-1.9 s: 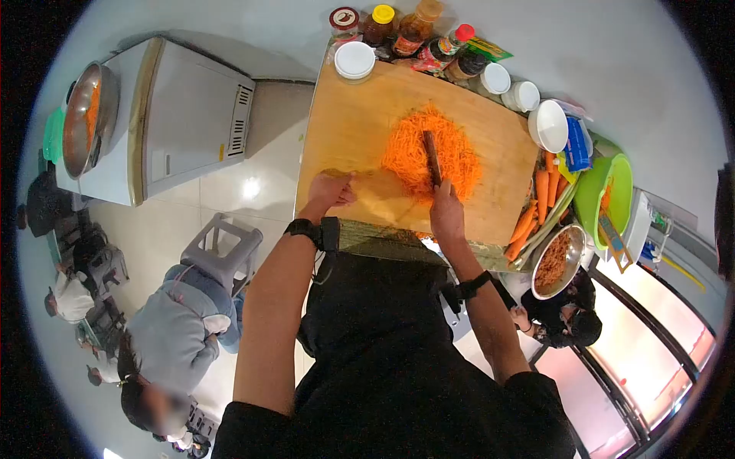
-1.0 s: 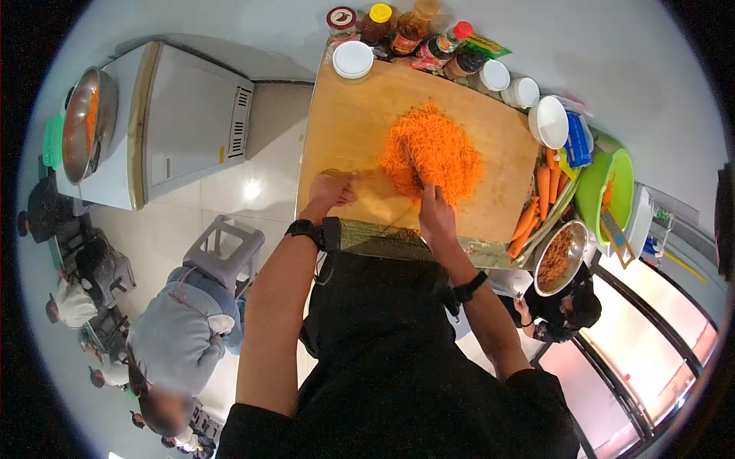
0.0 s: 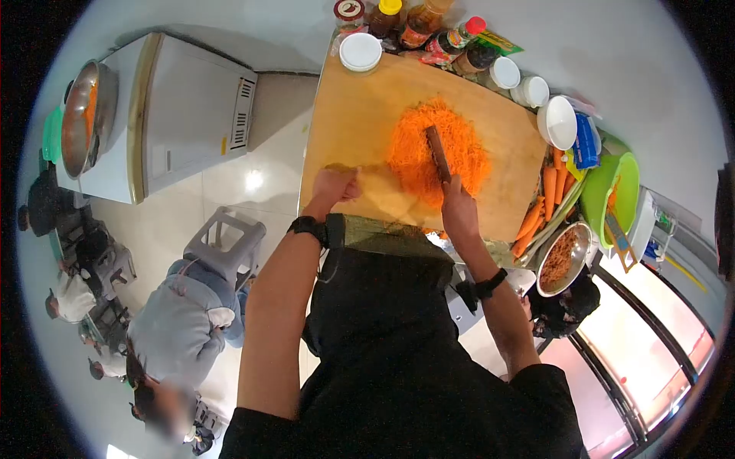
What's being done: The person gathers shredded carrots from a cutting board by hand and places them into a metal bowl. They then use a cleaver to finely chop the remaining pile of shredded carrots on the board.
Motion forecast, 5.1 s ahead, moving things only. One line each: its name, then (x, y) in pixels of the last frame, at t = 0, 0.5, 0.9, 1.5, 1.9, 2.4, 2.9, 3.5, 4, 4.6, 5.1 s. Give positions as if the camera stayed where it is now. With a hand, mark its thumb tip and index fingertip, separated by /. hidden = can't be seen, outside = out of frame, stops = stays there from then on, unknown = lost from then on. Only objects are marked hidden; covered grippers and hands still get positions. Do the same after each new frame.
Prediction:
steel cleaver: (438, 154) (441, 155) (443, 152) (459, 148) (451, 149) (466, 149) (478, 148) (468, 156) (475, 158) (461, 157) (447, 153)
right hand: (449, 189)/(455, 188) (451, 189)/(457, 188) (453, 188)/(458, 181) (462, 184)/(467, 186) (457, 182)/(463, 181) (467, 181)/(474, 180) (479, 179)/(483, 183) (477, 186)/(483, 186) (481, 191)/(486, 188) (468, 190)/(472, 188) (455, 191)/(459, 186)

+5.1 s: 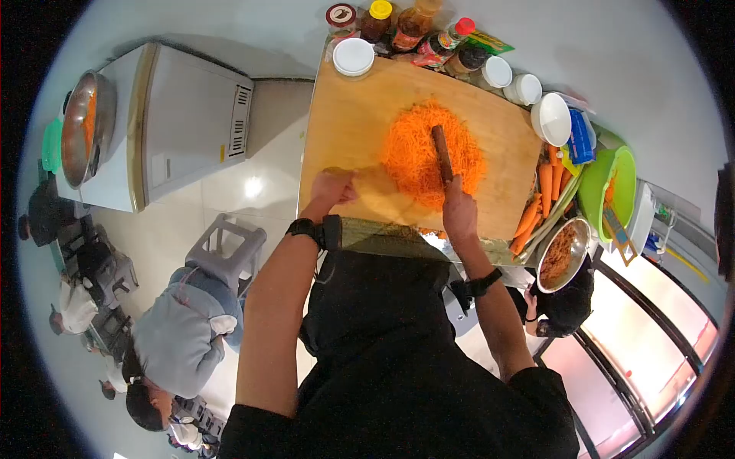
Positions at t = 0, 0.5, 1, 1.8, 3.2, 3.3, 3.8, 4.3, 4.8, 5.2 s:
steel cleaver: (442, 154) (432, 155) (438, 143) (420, 152) (414, 167) (415, 166) (412, 167) (407, 170) (406, 180) (407, 181)
right hand: (451, 190)/(455, 186) (445, 191)/(450, 181) (442, 180)/(447, 180) (429, 187)/(435, 186) (431, 197)/(437, 203) (430, 196)/(436, 203) (425, 197)/(431, 200) (426, 201)/(434, 207) (423, 219)/(426, 205) (422, 207)/(429, 216)

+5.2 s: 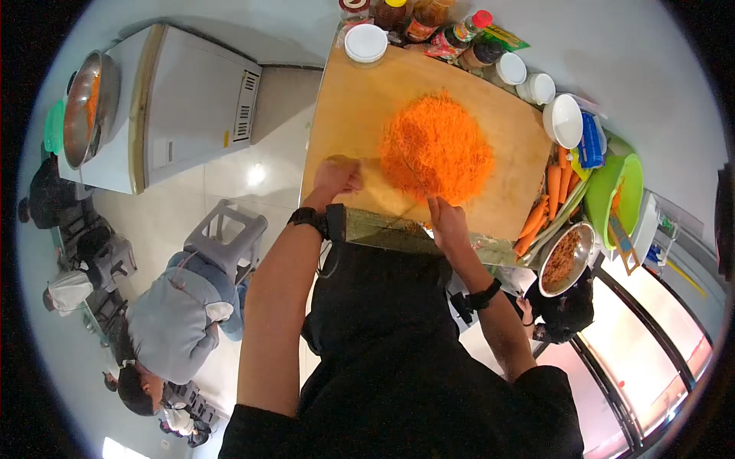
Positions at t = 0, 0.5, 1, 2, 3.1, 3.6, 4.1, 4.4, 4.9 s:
steel cleaver: (415, 173) (408, 175) (408, 181) (422, 188) (419, 190) (413, 160) (385, 133) (438, 136) (471, 155)
left hand: (359, 172)/(358, 172) (360, 159)/(354, 176) (363, 162)/(355, 177) (346, 207)/(348, 210) (399, 231)/(394, 234) (362, 215)/(358, 214) (335, 142)/(334, 139) (402, 105)/(405, 84) (418, 127)/(415, 110)
right hand: (429, 201)/(434, 211) (425, 202)/(433, 214) (425, 209)/(432, 219) (451, 210)/(456, 229) (452, 211)/(453, 221) (431, 190)/(439, 205) (392, 168)/(394, 184) (441, 175)/(439, 188) (470, 185)/(466, 198)

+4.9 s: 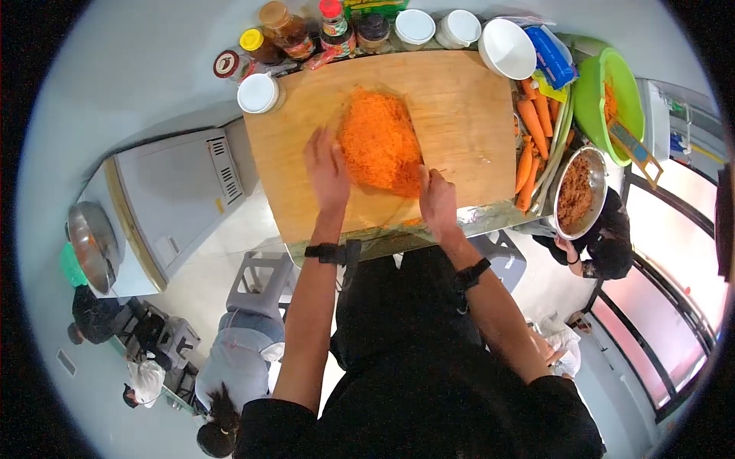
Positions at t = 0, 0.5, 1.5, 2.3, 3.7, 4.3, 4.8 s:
steel cleaver: (415, 138) (399, 126) (419, 128) (409, 134) (385, 147) (385, 145) (392, 139)
left hand: (338, 145)/(328, 130) (332, 163)/(336, 183) (334, 164)/(332, 188) (333, 163)/(334, 185) (335, 164)/(337, 179) stops
right hand: (425, 170)/(430, 183) (415, 166)/(423, 182) (434, 168)/(442, 179) (425, 171)/(436, 185) (410, 180)/(422, 186) stops

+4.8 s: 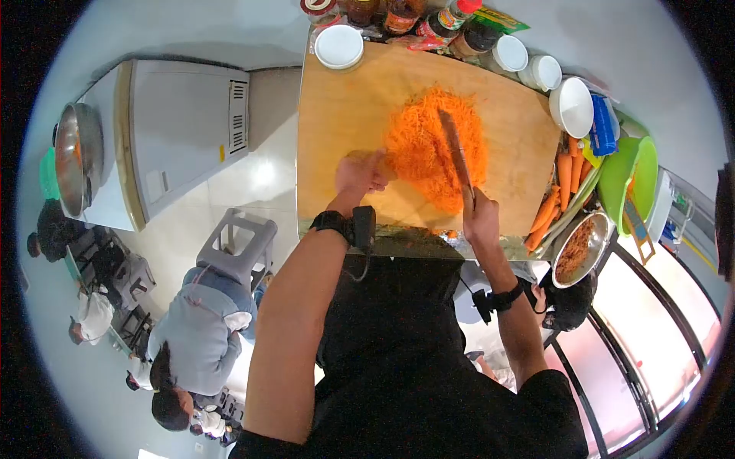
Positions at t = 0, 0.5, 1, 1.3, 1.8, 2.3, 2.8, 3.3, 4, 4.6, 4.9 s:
steel cleaver: (454, 148) (451, 143) (438, 149) (426, 157) (453, 146) (433, 152) (451, 151) (439, 147) (467, 161) (473, 160) (480, 166)
left hand: (382, 151)/(379, 166) (381, 153)/(376, 177) (379, 151)/(376, 164) (377, 153)/(370, 173) (373, 153)/(377, 165) (373, 152)/(373, 167) (378, 150)/(372, 172) (380, 153)/(375, 175) (417, 139)/(412, 123) (417, 135)/(416, 128) (440, 144)/(437, 138)
right hand: (463, 190)/(466, 202) (462, 185)/(466, 195) (452, 193)/(458, 204) (442, 198)/(448, 208) (462, 189)/(465, 200) (447, 193)/(453, 203) (460, 192)/(462, 204) (452, 186)/(455, 198) (477, 199)/(478, 220) (484, 199)/(482, 214) (489, 205)/(486, 222)

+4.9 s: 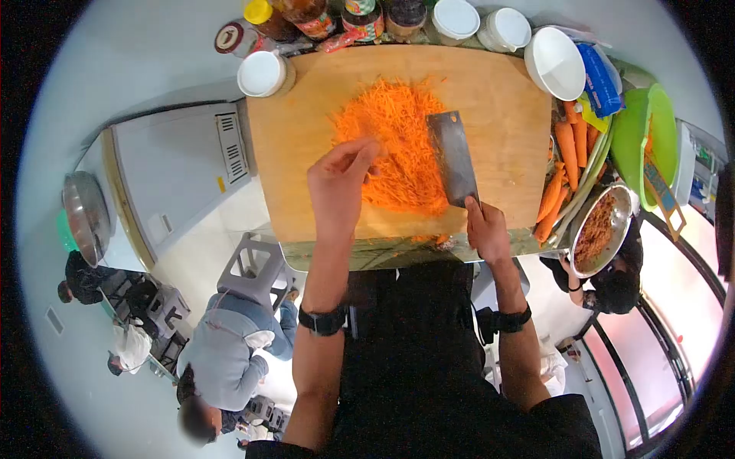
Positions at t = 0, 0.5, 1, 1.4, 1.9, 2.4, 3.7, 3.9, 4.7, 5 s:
steel cleaver: (452, 157) (455, 174) (458, 166) (449, 170) (444, 166) (436, 148) (425, 147) (427, 146) (436, 150) (429, 151)
pinch of carrot shreds: (372, 158) (418, 270) (402, 365) (401, 345) (391, 273) hidden hidden hidden hidden hidden
left hand: (371, 149)/(372, 143) (361, 308)/(402, 240) (382, 382)/(405, 344) (397, 361)/(385, 333) (392, 286)/(377, 278) (357, 190)/(362, 181) (386, 207)/(383, 188) (391, 215)/(388, 188) (374, 214)/(375, 189) (374, 225)/(370, 194)
right hand: (469, 202)/(471, 222) (467, 221)/(466, 245) (469, 224)/(465, 246) (465, 224)/(461, 250) (457, 223)/(457, 242) (445, 199)/(450, 213) (449, 190)/(460, 198) (449, 193)/(459, 203) (456, 188)/(464, 195) (450, 196)/(460, 203)

